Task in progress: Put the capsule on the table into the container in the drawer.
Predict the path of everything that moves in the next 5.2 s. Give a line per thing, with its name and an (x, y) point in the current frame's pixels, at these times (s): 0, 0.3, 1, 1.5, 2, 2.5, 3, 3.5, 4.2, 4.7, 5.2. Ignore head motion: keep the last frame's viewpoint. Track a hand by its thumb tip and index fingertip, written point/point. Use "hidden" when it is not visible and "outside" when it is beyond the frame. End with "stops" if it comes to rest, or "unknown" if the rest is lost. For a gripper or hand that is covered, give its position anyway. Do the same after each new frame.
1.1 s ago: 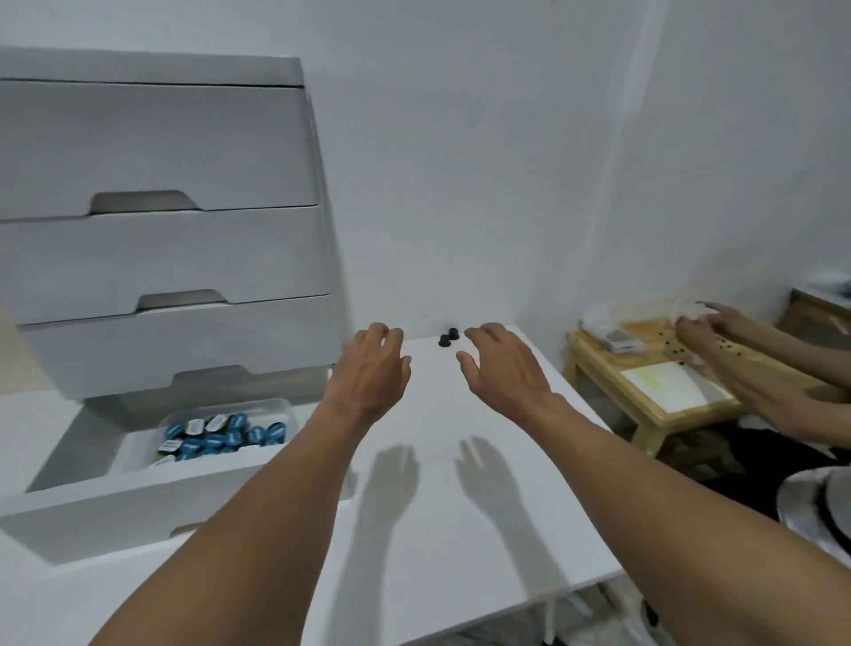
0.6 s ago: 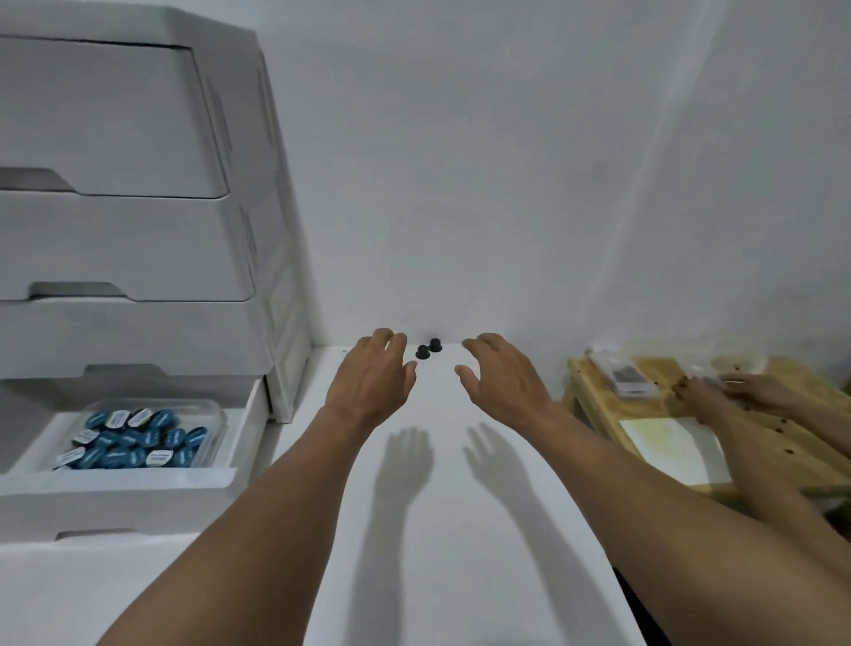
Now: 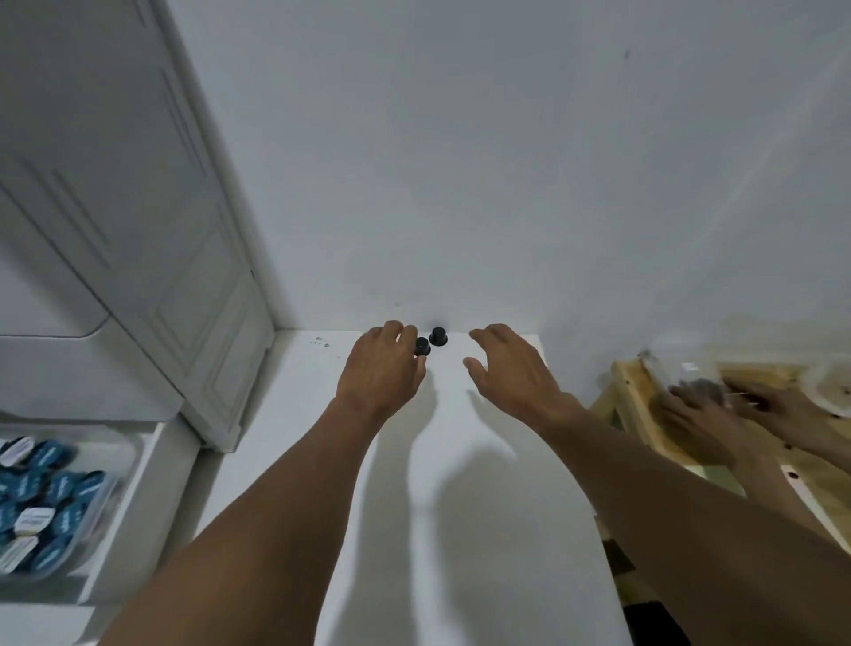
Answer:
dark coffee capsule with blue lid: (422, 346) (422, 346) (424, 347) (418, 347) (430, 410) (235, 638) outside outside outside (38, 453) (80, 456)
dark coffee capsule with blue lid: (439, 336) (439, 336) (435, 338) (446, 345) (476, 404) (372, 593) outside outside (13, 483) (65, 457) (86, 456)
left hand: (410, 376)/(402, 358) (418, 351)/(413, 335) (420, 347)/(416, 345) (406, 347)/(407, 344) (402, 436)/(418, 423) outside outside outside outside (11, 471)/(24, 431) (45, 471)/(70, 437)
right hand: (470, 356)/(474, 329) (453, 348)/(455, 332) (438, 339)/(434, 333) (452, 342)/(446, 337) (491, 411)/(474, 394) outside/(349, 595) outside outside outside (41, 468)/(61, 442) (75, 477)/(78, 469)

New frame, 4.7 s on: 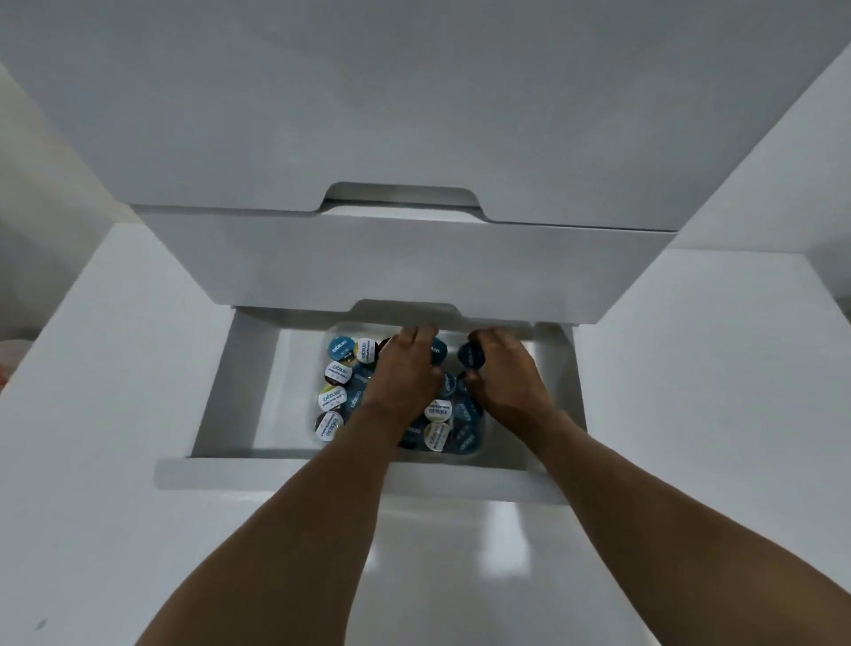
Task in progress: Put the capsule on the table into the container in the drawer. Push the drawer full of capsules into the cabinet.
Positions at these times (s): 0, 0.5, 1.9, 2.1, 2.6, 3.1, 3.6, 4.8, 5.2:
white plastic drawer: (399, 480) (399, 480) (399, 480) (399, 480) (398, 476) (397, 478) (402, 411) (402, 356) (407, 350)
left hand: (438, 365)/(434, 329) (438, 366)/(444, 337) (395, 424)/(392, 391) (380, 535)/(365, 475) (347, 517)/(342, 478) (335, 487)/(324, 464) (348, 405)/(336, 381) (359, 332)/(301, 263) (363, 330)/(307, 263)
right hand: (468, 363)/(470, 340) (469, 373)/(472, 366) (465, 435)/(469, 418) (464, 519)/(471, 486) (458, 518)/(473, 476) (468, 490)/(471, 473) (472, 413)/(476, 394) (462, 340)/(516, 280) (469, 330)/(517, 276)

